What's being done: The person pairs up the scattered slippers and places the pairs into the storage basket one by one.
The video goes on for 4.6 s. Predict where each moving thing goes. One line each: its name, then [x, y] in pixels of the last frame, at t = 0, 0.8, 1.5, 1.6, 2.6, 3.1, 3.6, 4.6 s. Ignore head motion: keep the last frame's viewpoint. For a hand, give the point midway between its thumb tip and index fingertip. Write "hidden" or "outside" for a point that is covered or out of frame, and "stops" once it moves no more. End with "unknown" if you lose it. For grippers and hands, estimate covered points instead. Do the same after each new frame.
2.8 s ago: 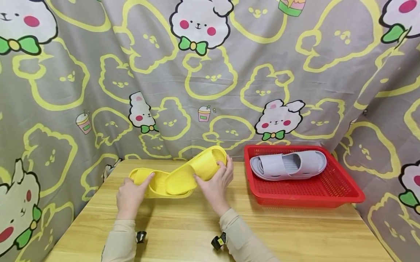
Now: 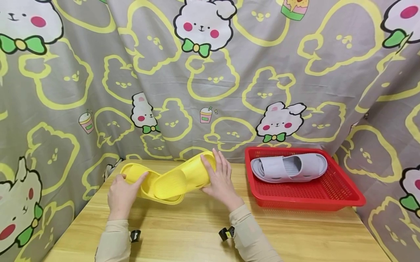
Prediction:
yellow slipper: [185, 176] [185, 179] [181, 180] [181, 180] [178, 179] [174, 179] stops
left hand: [133, 177] [134, 176] [133, 177] [133, 178] [136, 182] [136, 184] [136, 183] [144, 183]
right hand: [200, 174] [199, 177] [196, 179] [195, 179] [191, 181] [188, 182] stops

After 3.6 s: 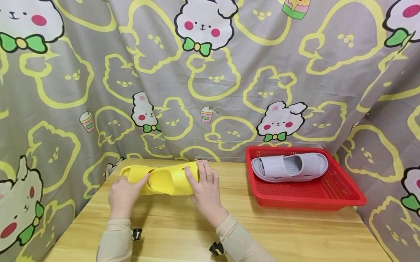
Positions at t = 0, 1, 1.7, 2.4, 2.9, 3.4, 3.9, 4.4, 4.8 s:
yellow slipper: [144, 177] [153, 179] [154, 172] [159, 172] [162, 175] [163, 182] stops
yellow slipper: [174, 180] [176, 181] [179, 176] [185, 173] [187, 175] [188, 178] stops
left hand: [137, 182] [145, 182] [148, 174] [147, 173] [151, 177] [157, 185] stops
right hand: [189, 183] [189, 184] [194, 180] [198, 177] [201, 177] stops

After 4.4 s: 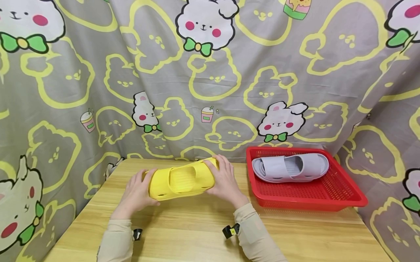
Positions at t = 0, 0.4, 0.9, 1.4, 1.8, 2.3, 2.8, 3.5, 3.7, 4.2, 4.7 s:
yellow slipper: [165, 183] [167, 182] [168, 181] [169, 181] [170, 181] [171, 182] [172, 182] [173, 178] [174, 179] [175, 177] [177, 172]
yellow slipper: [189, 178] [190, 178] [190, 177] [190, 177] [190, 178] [190, 179] [191, 179] [192, 176] [193, 175] [195, 173] [197, 170]
left hand: [157, 188] [158, 187] [159, 186] [160, 185] [161, 186] [162, 187] [164, 187] [163, 183] [162, 182] [156, 174] [150, 172]
right hand: [203, 177] [203, 177] [203, 177] [203, 178] [203, 179] [202, 180] [204, 180] [205, 177] [205, 177] [208, 174] [211, 171]

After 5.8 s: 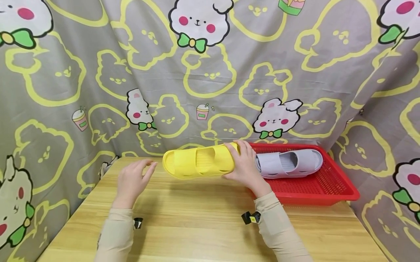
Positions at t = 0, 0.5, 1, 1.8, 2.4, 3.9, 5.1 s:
yellow slipper: [189, 163] [195, 161] [201, 161] [214, 159] [228, 159] [255, 164] [270, 164]
yellow slipper: [210, 160] [216, 159] [223, 159] [237, 158] [251, 159] [278, 163] [294, 164]
left hand: [152, 164] [157, 164] [163, 162] [176, 158] [184, 156] [207, 156] [232, 163]
right hand: [224, 161] [230, 161] [237, 160] [251, 160] [265, 160] [294, 166] [313, 167]

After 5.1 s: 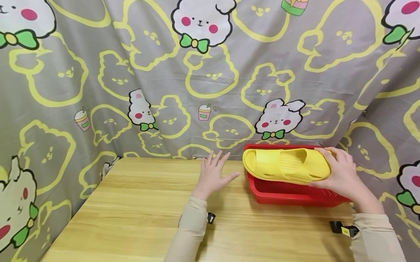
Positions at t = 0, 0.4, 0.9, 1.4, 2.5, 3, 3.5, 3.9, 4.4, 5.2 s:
yellow slipper: [272, 164] [277, 165] [281, 165] [282, 167] [281, 173] [279, 176] [279, 179] [278, 181] stops
yellow slipper: [297, 165] [303, 165] [306, 164] [307, 166] [304, 168] [300, 172] [299, 175] [299, 177] stops
right hand: [316, 168] [321, 167] [325, 166] [326, 167] [322, 168] [318, 170] [316, 175] [315, 177] [314, 178] [311, 171]

